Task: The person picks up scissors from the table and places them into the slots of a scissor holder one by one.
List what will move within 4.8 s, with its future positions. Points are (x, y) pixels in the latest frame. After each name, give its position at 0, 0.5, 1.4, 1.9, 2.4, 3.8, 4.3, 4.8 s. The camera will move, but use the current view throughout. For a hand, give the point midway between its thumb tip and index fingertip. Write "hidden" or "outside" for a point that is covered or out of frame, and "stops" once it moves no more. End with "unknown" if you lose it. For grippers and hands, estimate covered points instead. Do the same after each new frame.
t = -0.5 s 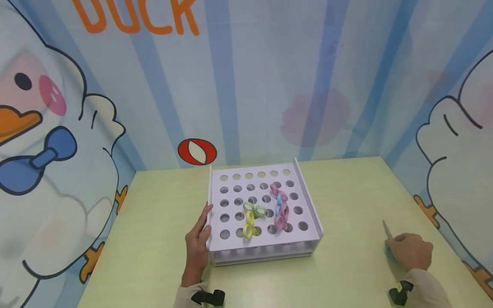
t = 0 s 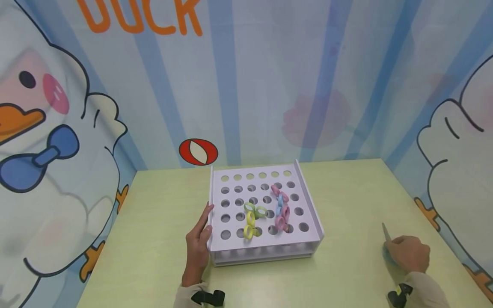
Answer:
blue-handled scissors: (388, 242) (384, 244) (378, 241) (371, 239) (363, 230) (346, 216) (341, 212) (347, 209)
right hand: (379, 239) (376, 240) (369, 232) (361, 228) (351, 217) (335, 204) (334, 202) (331, 202)

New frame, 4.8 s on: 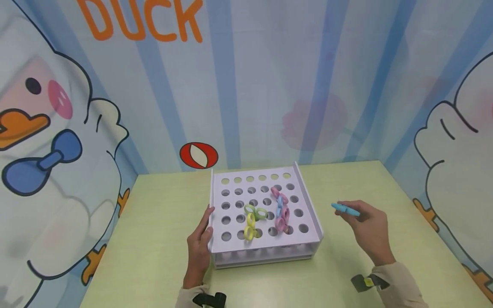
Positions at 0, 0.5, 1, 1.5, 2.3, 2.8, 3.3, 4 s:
blue-handled scissors: (346, 210) (337, 191) (311, 184) (273, 175) (255, 189) (254, 196) stops
right hand: (330, 203) (323, 197) (300, 189) (269, 183) (252, 193) (256, 199) (253, 198) (253, 195)

